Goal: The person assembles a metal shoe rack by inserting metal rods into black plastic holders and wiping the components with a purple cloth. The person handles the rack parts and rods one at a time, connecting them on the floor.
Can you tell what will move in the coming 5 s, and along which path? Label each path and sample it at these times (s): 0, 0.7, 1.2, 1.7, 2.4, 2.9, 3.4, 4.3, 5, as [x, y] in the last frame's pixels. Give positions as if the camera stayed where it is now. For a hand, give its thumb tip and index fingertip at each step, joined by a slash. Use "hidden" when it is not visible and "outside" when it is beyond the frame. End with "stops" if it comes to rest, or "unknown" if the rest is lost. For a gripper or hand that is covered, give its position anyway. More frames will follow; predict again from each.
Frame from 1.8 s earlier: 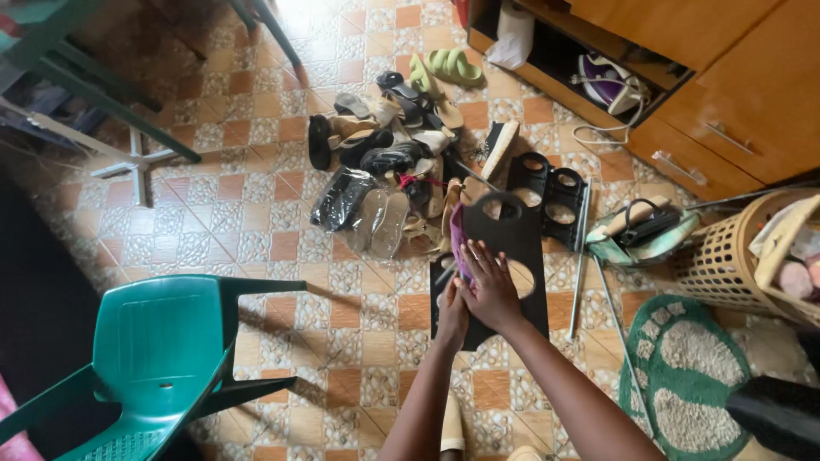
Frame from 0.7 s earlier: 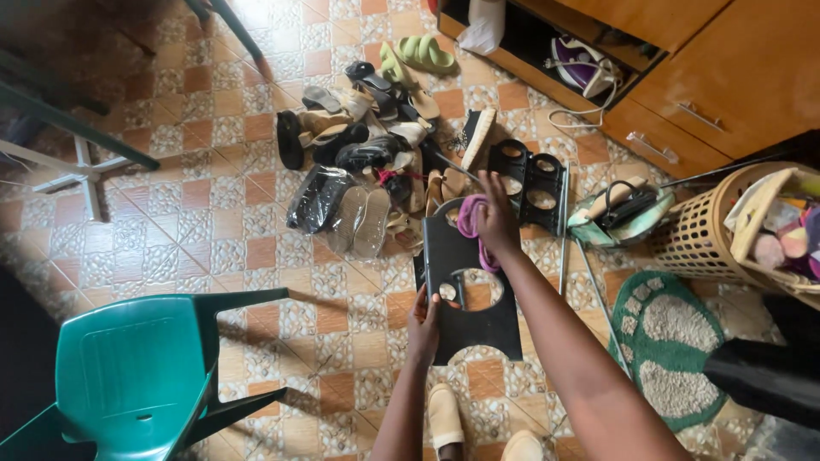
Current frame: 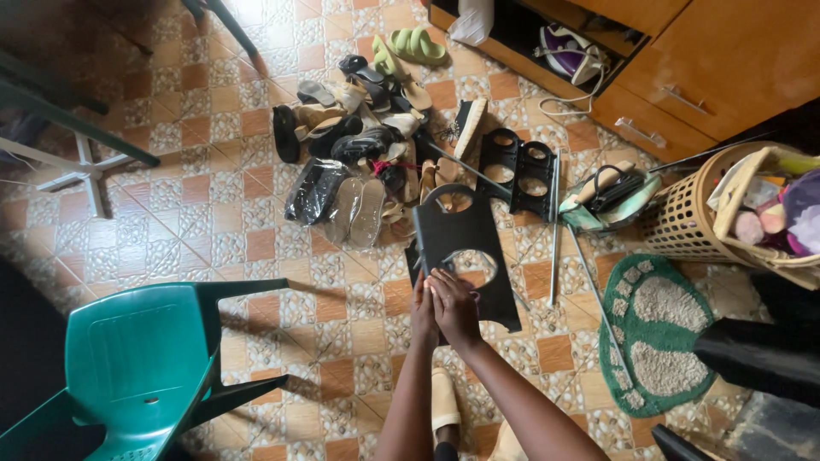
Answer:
shoe rack section (black plastic ends with metal rods): [464, 266] [468, 304] [512, 290] [508, 281] [528, 277] [510, 248] [509, 268] [510, 248] [509, 258]
purple cloth: [461, 289] [463, 221] [514, 251] [804, 362] [708, 309] [524, 279] [508, 259] [458, 234] [554, 219]
left hand: [428, 285]/[427, 270] [434, 310]/[432, 301] [457, 325]/[469, 331] [330, 206]/[290, 211] [391, 256]/[408, 249] [464, 271]/[463, 288] [470, 299]/[490, 307] [471, 277]/[472, 279] [473, 282]/[471, 288]
right hand: [433, 288]/[430, 275] [458, 199]/[472, 211] [501, 234]/[523, 235] [796, 287]/[784, 277] [712, 292]/[718, 290] [527, 298]/[532, 260] [462, 248]/[457, 237] [435, 235]/[439, 224] [558, 213]/[558, 206]

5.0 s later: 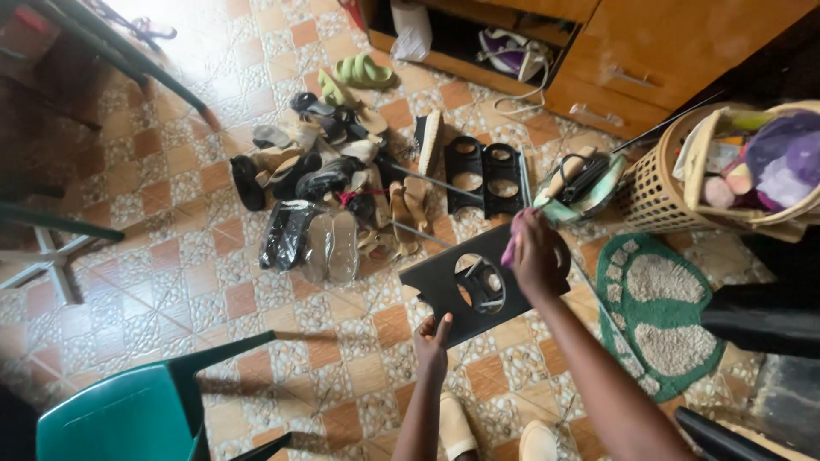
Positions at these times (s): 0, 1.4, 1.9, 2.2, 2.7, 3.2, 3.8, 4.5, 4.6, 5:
shoe rack section (black plastic ends with metal rods): [480, 284] [515, 296] [519, 288] [518, 288] [486, 247] [498, 250] [525, 282] [508, 294] [510, 297] [495, 296]
purple cloth: [515, 239] [509, 285] [505, 317] [510, 264] [486, 294] [524, 319] [537, 287] [591, 269] [593, 271] [568, 289]
left hand: [448, 317]/[447, 323] [477, 325]/[475, 327] [479, 316]/[467, 331] [483, 309]/[479, 318] [462, 293]/[456, 313] [494, 296]/[497, 259] [508, 317]/[499, 316] [417, 330]/[416, 324] [403, 312]/[406, 313] [388, 300]/[389, 305]
right hand: [518, 233]/[516, 226] [510, 291]/[524, 277] [507, 311]/[496, 298] [519, 282]/[501, 271] [476, 322]/[476, 296] [539, 321]/[537, 309] [524, 284]/[526, 270] [561, 281]/[555, 276] [564, 282]/[557, 277] [548, 299]/[540, 293]

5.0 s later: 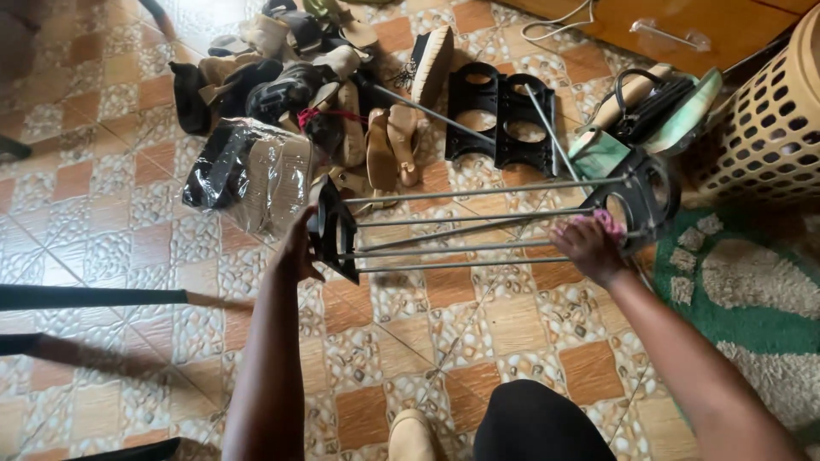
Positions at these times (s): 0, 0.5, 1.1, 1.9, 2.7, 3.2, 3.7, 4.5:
shoe rack section (black plastic ends with metal rods): [480, 225] [493, 228] [493, 229] [498, 228] [495, 229] [507, 218] [505, 227] [497, 226]
purple cloth: [602, 225] [598, 239] [407, 206] [577, 185] [417, 251] [579, 254] [565, 215] [378, 268]
left hand: [309, 204]/[324, 226] [340, 217]/[322, 190] [330, 185]/[327, 182] [339, 182]/[336, 187] [335, 176]/[331, 182] [341, 175]/[340, 184] [348, 179]/[344, 188] [344, 176]/[342, 178]
right hand: [566, 241]/[554, 230] [595, 247]/[587, 233] [357, 210]/[356, 191] [592, 192]/[582, 180] [392, 266]/[390, 273] [577, 257]/[572, 241] [560, 216]/[577, 204] [388, 268]/[375, 257]

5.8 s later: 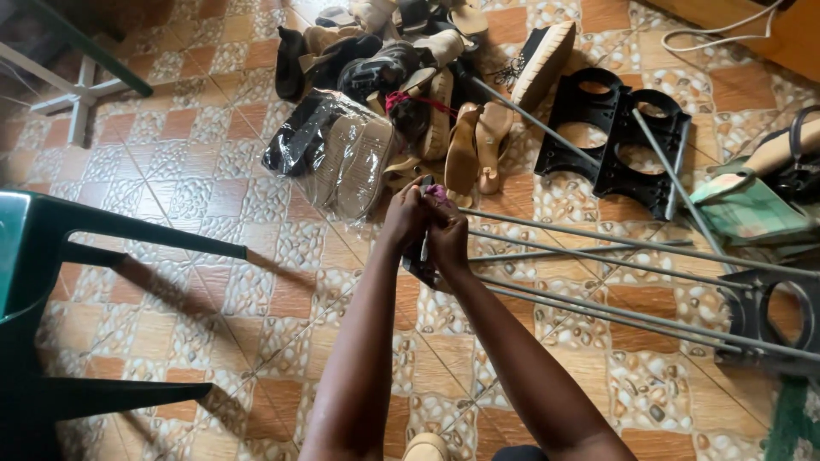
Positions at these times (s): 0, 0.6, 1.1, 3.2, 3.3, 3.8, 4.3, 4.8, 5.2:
shoe rack section (black plastic ends with metal rods): [596, 279] [591, 273] [583, 266] [581, 266] [585, 267] [583, 268] [574, 266] [584, 271] [586, 269]
purple cloth: [437, 195] [426, 239] [418, 273] hidden [444, 230] [419, 272] [428, 275] [434, 270] [462, 228]
left hand: [417, 187]/[430, 176] [430, 185]/[425, 175] [424, 182]/[420, 174] [424, 181]/[418, 174] [424, 180]/[418, 173] [429, 179]/[422, 173] stops
right hand: [428, 211]/[422, 195] [434, 209]/[429, 192] [421, 257]/[411, 243] [431, 227]/[431, 220] [433, 237]/[432, 237] [410, 275]/[424, 255] [414, 283]/[424, 270] [444, 262]/[442, 261] [456, 227]/[436, 224]

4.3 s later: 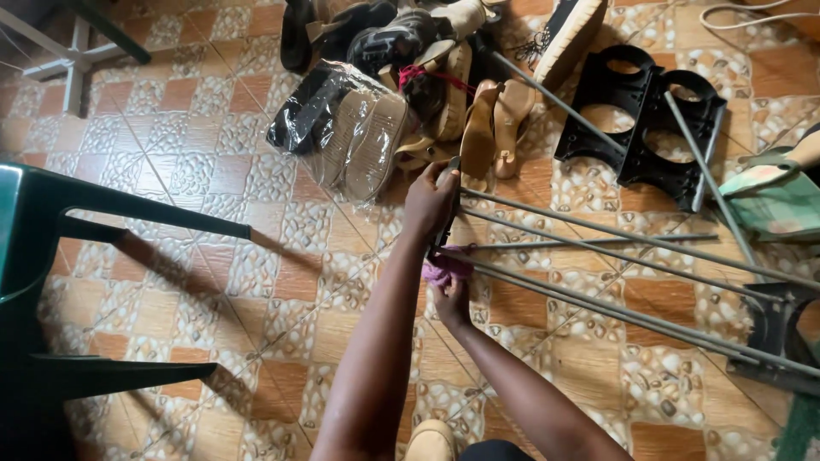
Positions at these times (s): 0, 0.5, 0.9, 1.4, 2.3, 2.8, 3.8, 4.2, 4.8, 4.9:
shoe rack section (black plastic ends with metal rods): [612, 275] [623, 280] [627, 280] stops
purple cloth: [446, 269] [452, 264] [484, 221] [483, 217] [464, 226] [475, 215] [500, 230] [466, 216] [447, 275] [444, 275]
right hand: [431, 277]/[441, 263] [464, 256]/[461, 254] [478, 220]/[456, 215] [448, 225]/[454, 211] [461, 204]/[474, 186] [452, 218]/[450, 214] [452, 214]/[471, 196] [461, 226]/[468, 201] [440, 283]/[451, 266] [440, 285]/[449, 271]

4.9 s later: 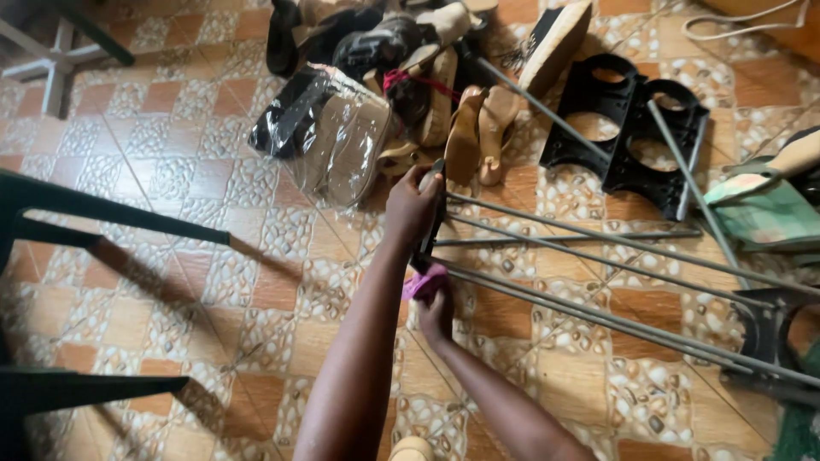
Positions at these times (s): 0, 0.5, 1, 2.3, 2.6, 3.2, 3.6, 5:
shoe rack section (black plastic ends with metal rods): [596, 277] [631, 291] [614, 296] [618, 298] [586, 279] [585, 273] [589, 270] [550, 259]
purple cloth: [424, 282] [424, 296] [655, 369] outside outside [750, 258] outside [753, 295]
left hand: [440, 178]/[434, 170] [442, 181]/[435, 171] [582, 284]/[594, 275] outside outside outside outside [757, 306]/[747, 292]
right hand: [420, 292]/[429, 278] [441, 298]/[432, 277] [650, 372]/[656, 366] outside outside outside/[786, 321] outside [794, 329]/[765, 320]

